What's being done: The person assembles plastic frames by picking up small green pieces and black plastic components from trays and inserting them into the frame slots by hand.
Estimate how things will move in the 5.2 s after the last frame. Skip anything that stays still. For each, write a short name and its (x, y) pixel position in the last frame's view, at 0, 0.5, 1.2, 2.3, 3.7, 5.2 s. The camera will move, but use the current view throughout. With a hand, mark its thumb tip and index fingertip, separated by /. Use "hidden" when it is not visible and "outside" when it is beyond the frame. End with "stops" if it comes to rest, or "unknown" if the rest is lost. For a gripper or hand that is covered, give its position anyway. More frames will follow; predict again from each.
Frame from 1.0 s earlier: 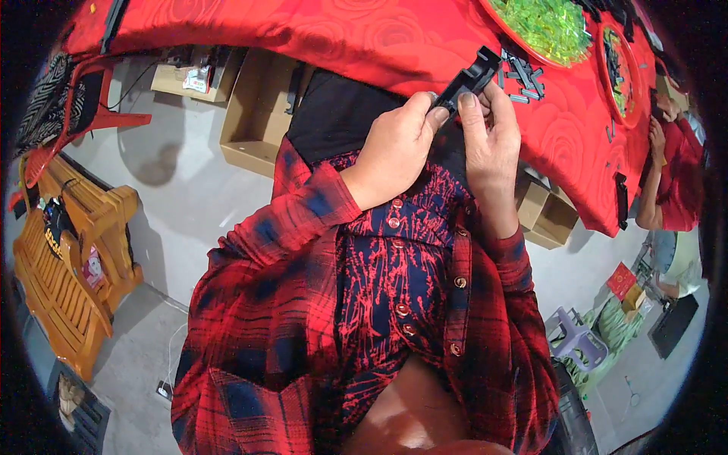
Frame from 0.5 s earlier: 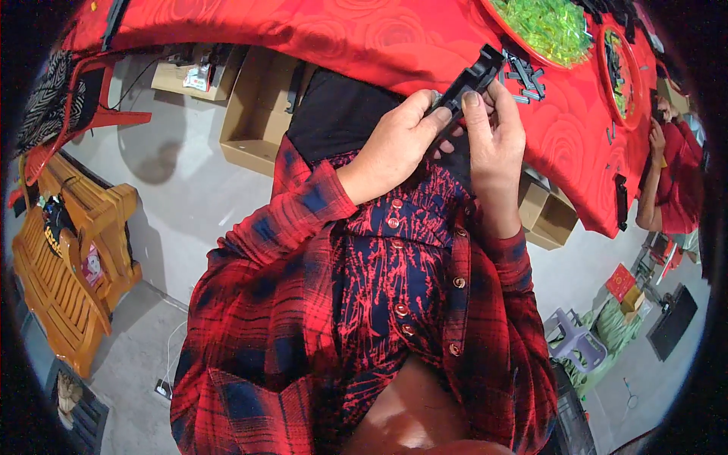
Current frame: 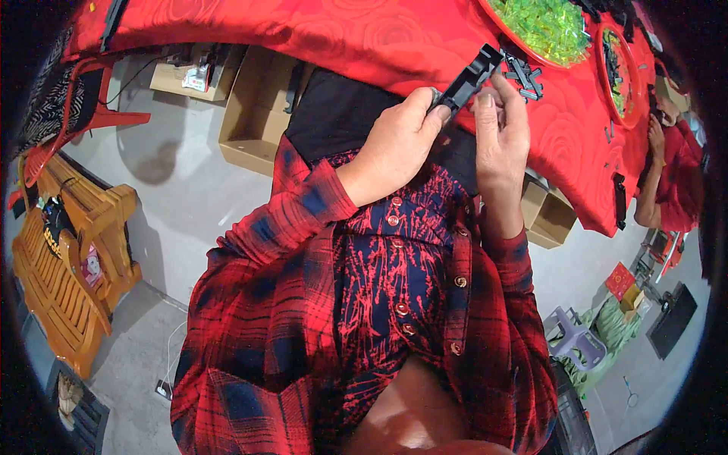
long black plastic frame: (450, 99) (445, 98) (442, 70) (456, 71) (457, 70) (461, 39)
left hand: (445, 112)/(445, 112) (437, 109)/(425, 105) (437, 81)/(426, 83) (446, 80)/(439, 83) (450, 71)/(447, 82) (455, 46)/(456, 36)
right hand: (477, 95)/(479, 79) (461, 114)/(453, 95) (460, 89)/(450, 72) (495, 36)/(507, 22) (530, 38)/(511, 36) outside

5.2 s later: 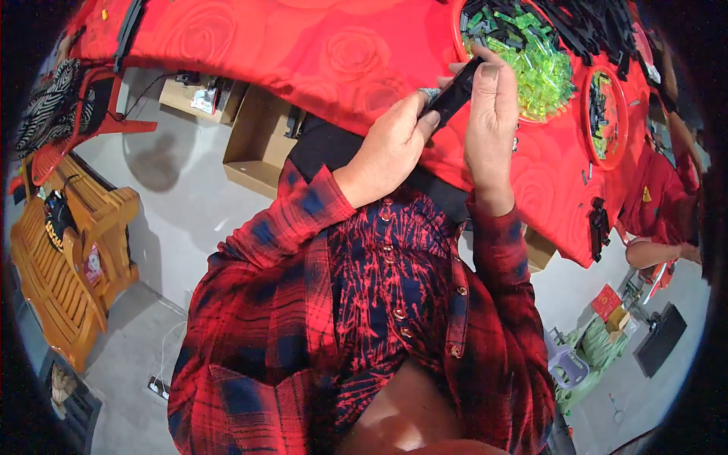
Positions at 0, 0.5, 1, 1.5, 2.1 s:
long black plastic frame: (439, 108) (437, 122) (441, 123) (432, 141) (430, 126)
left hand: (433, 115)/(437, 101) (439, 128)/(430, 126) (442, 124)/(438, 137) (411, 89)/(449, 128) (418, 139)/(421, 119)
right hand: (488, 66)/(473, 49) (479, 97)/(483, 77) (486, 90)/(479, 81) (500, 89)/(481, 83) (501, 88)/(480, 89)

